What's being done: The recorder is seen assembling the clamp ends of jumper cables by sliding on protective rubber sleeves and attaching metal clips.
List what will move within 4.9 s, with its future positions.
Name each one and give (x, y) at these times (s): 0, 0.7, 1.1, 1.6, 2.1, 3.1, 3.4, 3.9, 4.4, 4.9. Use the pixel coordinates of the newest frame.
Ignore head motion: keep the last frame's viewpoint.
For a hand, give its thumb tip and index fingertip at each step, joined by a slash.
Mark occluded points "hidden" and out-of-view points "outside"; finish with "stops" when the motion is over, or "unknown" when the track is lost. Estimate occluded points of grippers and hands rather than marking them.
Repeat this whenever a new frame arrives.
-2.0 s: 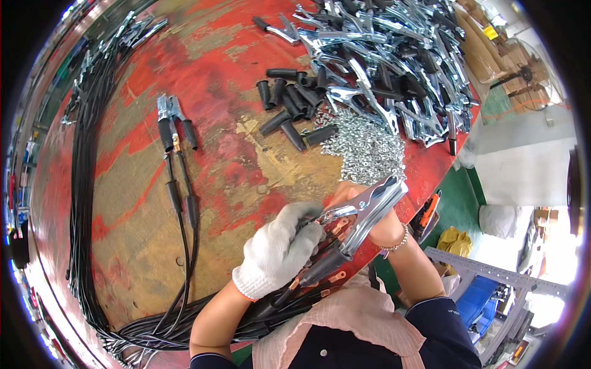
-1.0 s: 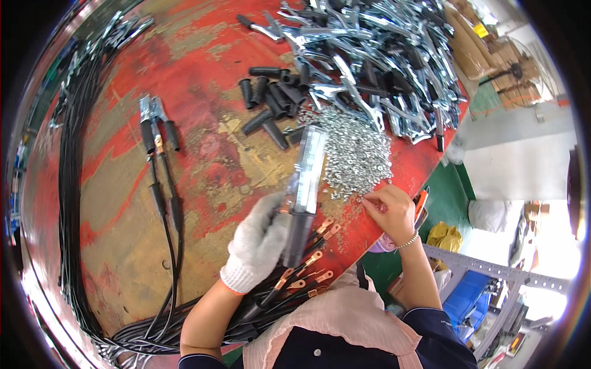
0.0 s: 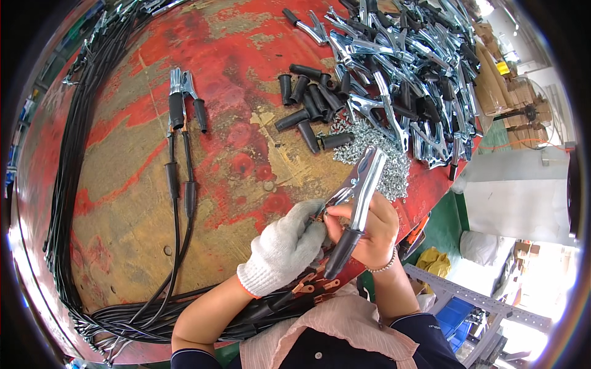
metal clamp with black grip: (360, 196) (356, 193) (355, 193) (355, 195) (196, 102) (202, 101) stops
metal clamp with black grip: hidden hidden hidden hidden (426, 142) (438, 178) (405, 201) (377, 222) (378, 229) (373, 232)
black cable with copper lug and sleeve: (259, 310) (253, 312) (255, 312) (252, 311) (202, 210) (218, 206) stops
black cable with copper lug and sleeve: hidden hidden hidden hidden hidden (230, 261) (237, 286) (249, 305) stops
left hand: (316, 228)/(316, 206) (315, 227)/(315, 206) (312, 227)/(315, 208) (313, 228)/(314, 208) (189, 147)/(175, 139) (250, 220)/(254, 223) (301, 214)/(300, 215) (316, 247)/(309, 240) (321, 248)/(314, 233) (319, 243)/(317, 230)
right hand: (330, 217)/(335, 210) (320, 218)/(328, 209) (323, 226)/(329, 216) (328, 237)/(334, 220) (429, 150)/(435, 136) (435, 192)/(435, 170) (424, 213)/(418, 185) (395, 224)/(386, 198) (398, 236)/(389, 204) (394, 237)/(387, 204)

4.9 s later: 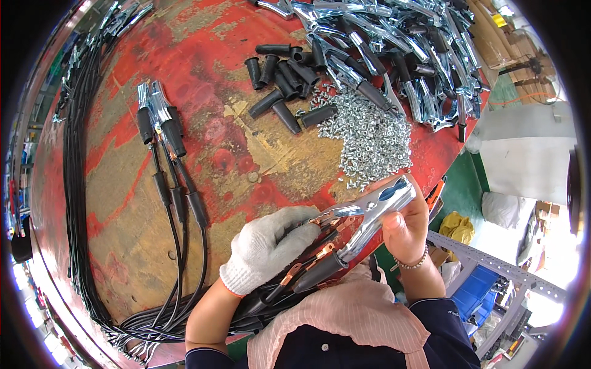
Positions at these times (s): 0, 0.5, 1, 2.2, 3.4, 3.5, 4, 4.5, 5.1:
metal clamp with black grip: (368, 214) (363, 212) (324, 184) (366, 220) (326, 187) (337, 188) (345, 188) (348, 188) (329, 184)
black cable with copper lug and sleeve: (246, 303) (247, 300) (247, 294) (250, 303) (252, 299) (253, 302) (257, 303) (259, 304) (245, 301)
left hand: (311, 231)/(310, 216) (312, 227)/(314, 212) (300, 204)/(302, 197) (313, 233)/(314, 203) (295, 218)/(296, 198) (304, 219)/(304, 198) (304, 220)/(306, 197) (306, 223)/(306, 200) (285, 219)/(286, 190)
right hand: (388, 222)/(380, 181) (383, 222)/(369, 184) (350, 193)/(356, 187) (347, 209)/(330, 213) (378, 194)/(385, 189) (342, 210)/(347, 203) (316, 212)/(321, 200) (327, 224)/(323, 210) (334, 217)/(340, 208)

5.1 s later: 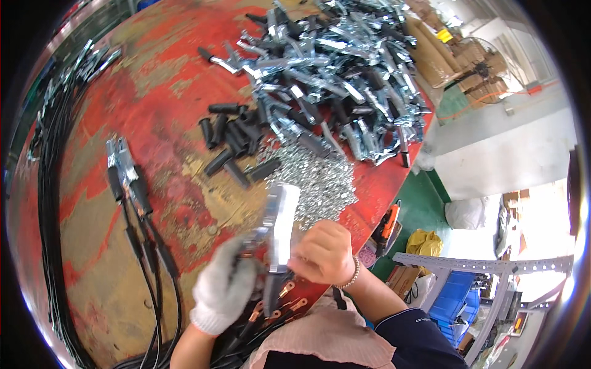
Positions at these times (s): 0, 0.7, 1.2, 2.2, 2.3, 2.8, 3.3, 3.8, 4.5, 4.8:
metal clamp with black grip: (279, 231) (156, 174) stops
metal clamp with black grip: hidden (328, 117) (355, 150) (324, 240) (324, 241) (318, 246) (315, 239) (284, 222) (318, 241) (322, 247)
black cable with copper lug and sleeve: (222, 339) (167, 265) stops
black cable with copper lug and sleeve: hidden hidden hidden (229, 329) (230, 329) (230, 331) (229, 328) (224, 325) (229, 334) (226, 342)
left hand: (245, 264)/(243, 239) (234, 277)/(231, 268) (268, 266)/(263, 264) (273, 263)/(267, 263) (274, 263)/(267, 263) (271, 261)/(266, 262) (269, 256)/(271, 246) (256, 245)/(261, 238) (273, 261)/(277, 253) (274, 265)/(275, 238)
right hand: (288, 258)/(292, 250) (339, 136)/(347, 120) (394, 165)/(381, 154) (341, 246)/(325, 215) (340, 246)/(325, 215) (326, 259)/(320, 223) (338, 232)/(331, 198) (307, 232)/(309, 223) (287, 244)/(281, 239) (306, 246)/(288, 242)

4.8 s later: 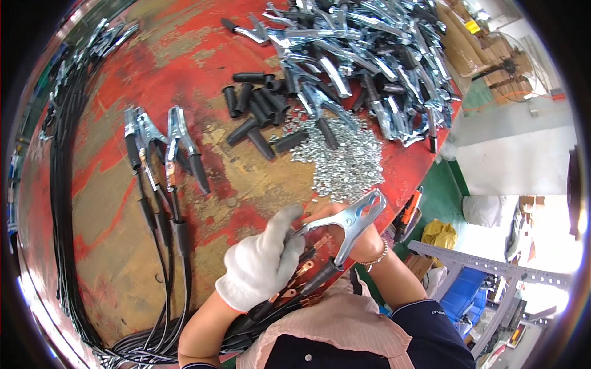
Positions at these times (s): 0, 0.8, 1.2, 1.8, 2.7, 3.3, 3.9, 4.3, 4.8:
metal clamp with black grip: (346, 226) (286, 185) (319, 188) (321, 188) (305, 184) (194, 137) stops
metal clamp with black grip: (319, 103) (319, 103) (319, 103) (319, 103) (319, 103) (316, 99) (375, 127) (381, 179) (339, 217)
black cable with copper lug and sleeve: (236, 321) (235, 313) (247, 318) (247, 317) (235, 317) (195, 258) stops
black cable with copper lug and sleeve: hidden hidden hidden hidden hidden (223, 306) (263, 288) (237, 307) (237, 316)
left hand: (295, 243)/(297, 213) (271, 221)/(274, 205) (281, 232)/(281, 210) (283, 232)/(283, 210) (264, 228)/(257, 197) (162, 196)/(139, 178) (304, 249)/(297, 242) (265, 232)/(263, 222) (291, 241)/(277, 237)
right hand: (330, 223)/(310, 218) (369, 193)/(374, 189) (293, 220)/(292, 211) (290, 221)/(292, 209) (311, 205)/(314, 196) (316, 118)/(329, 82) (393, 156)/(402, 92) (376, 237)/(411, 134) (323, 283)/(386, 165)

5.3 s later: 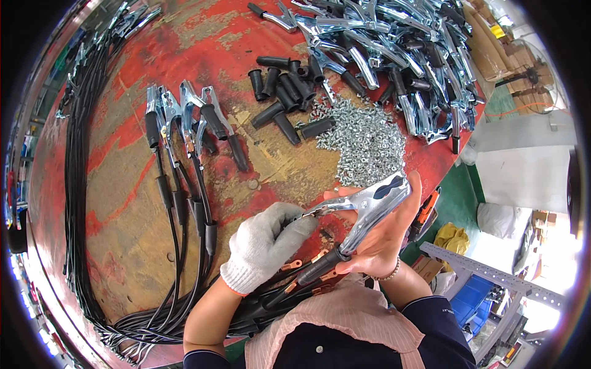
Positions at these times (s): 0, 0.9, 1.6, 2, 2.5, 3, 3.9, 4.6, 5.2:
metal clamp with black grip: (362, 210) (314, 175) (361, 209) (368, 221) (274, 162) (315, 174) (310, 171) (311, 165) (292, 159)
black cable with copper lug and sleeve: (246, 300) (242, 292) (246, 300) (260, 302) (251, 292) (251, 297) hidden hidden hidden
left hand: (308, 224)/(300, 219) (285, 202)/(292, 194) (310, 223)/(314, 217) (303, 224)/(307, 195) (276, 200)/(278, 181) (290, 205)/(294, 186) (289, 204)/(295, 191) (296, 195)/(303, 186) (285, 195)/(293, 189)
right hand: (328, 278)/(411, 168) (340, 156)/(344, 152) (326, 208)/(320, 201) (345, 220)/(332, 218) (406, 182)/(409, 174) (351, 196)/(357, 187) (299, 201)/(306, 187) (305, 184)/(310, 167) (295, 188)/(302, 172)

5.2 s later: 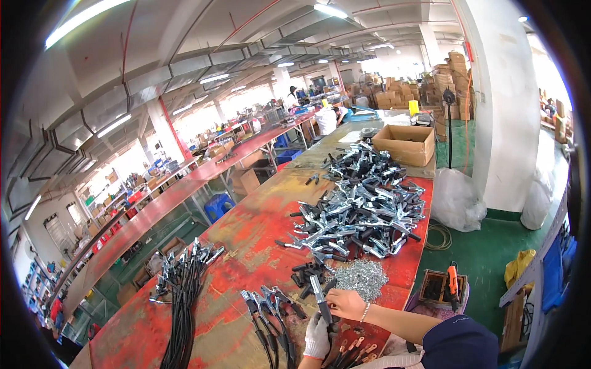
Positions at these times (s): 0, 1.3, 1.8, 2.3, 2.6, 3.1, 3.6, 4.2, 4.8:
metal clamp with black grip: (319, 297) (329, 300) (329, 300) (329, 299) (330, 300) (338, 297) stops
right hand: (328, 310)/(328, 302) (332, 313)/(334, 306) (333, 313)/(335, 306) (332, 314)/(332, 305) (334, 314)/(334, 307) (335, 311)/(335, 305) (336, 312)/(334, 305) (341, 314)/(339, 306) (345, 315)/(340, 307)

